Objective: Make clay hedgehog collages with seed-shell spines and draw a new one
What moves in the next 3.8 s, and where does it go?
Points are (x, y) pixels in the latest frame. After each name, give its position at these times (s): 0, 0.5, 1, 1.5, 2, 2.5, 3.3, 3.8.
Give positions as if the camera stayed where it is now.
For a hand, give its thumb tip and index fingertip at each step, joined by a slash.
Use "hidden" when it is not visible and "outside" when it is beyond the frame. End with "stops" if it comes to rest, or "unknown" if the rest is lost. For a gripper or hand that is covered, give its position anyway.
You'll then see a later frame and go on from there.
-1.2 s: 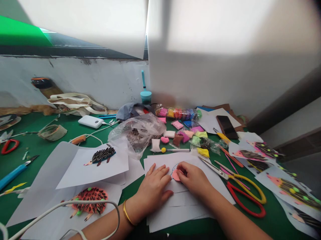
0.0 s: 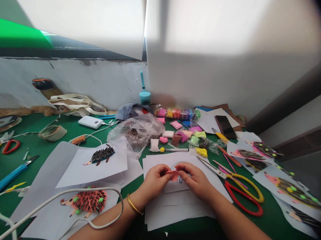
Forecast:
flat pink clay piece: (174, 175) (173, 170) (171, 168) (176, 167) (173, 167) (165, 167) (170, 174) (176, 176)
large scissors with red and yellow handles: (230, 179) (230, 180) (221, 186) (207, 197) (210, 192) (227, 177) (236, 182) (236, 182)
small pink clay scrap: hidden hidden hidden hidden hidden (170, 168) (189, 158) (189, 159)
left hand: (174, 174)/(172, 176) (173, 169)/(171, 171) (173, 169)/(168, 169) (179, 170)/(174, 170) (179, 171)/(175, 172) (168, 162)/(165, 166) (173, 169)/(170, 172) (175, 175)/(174, 170)
right hand: (180, 172)/(176, 170) (244, 196)/(233, 181) unknown

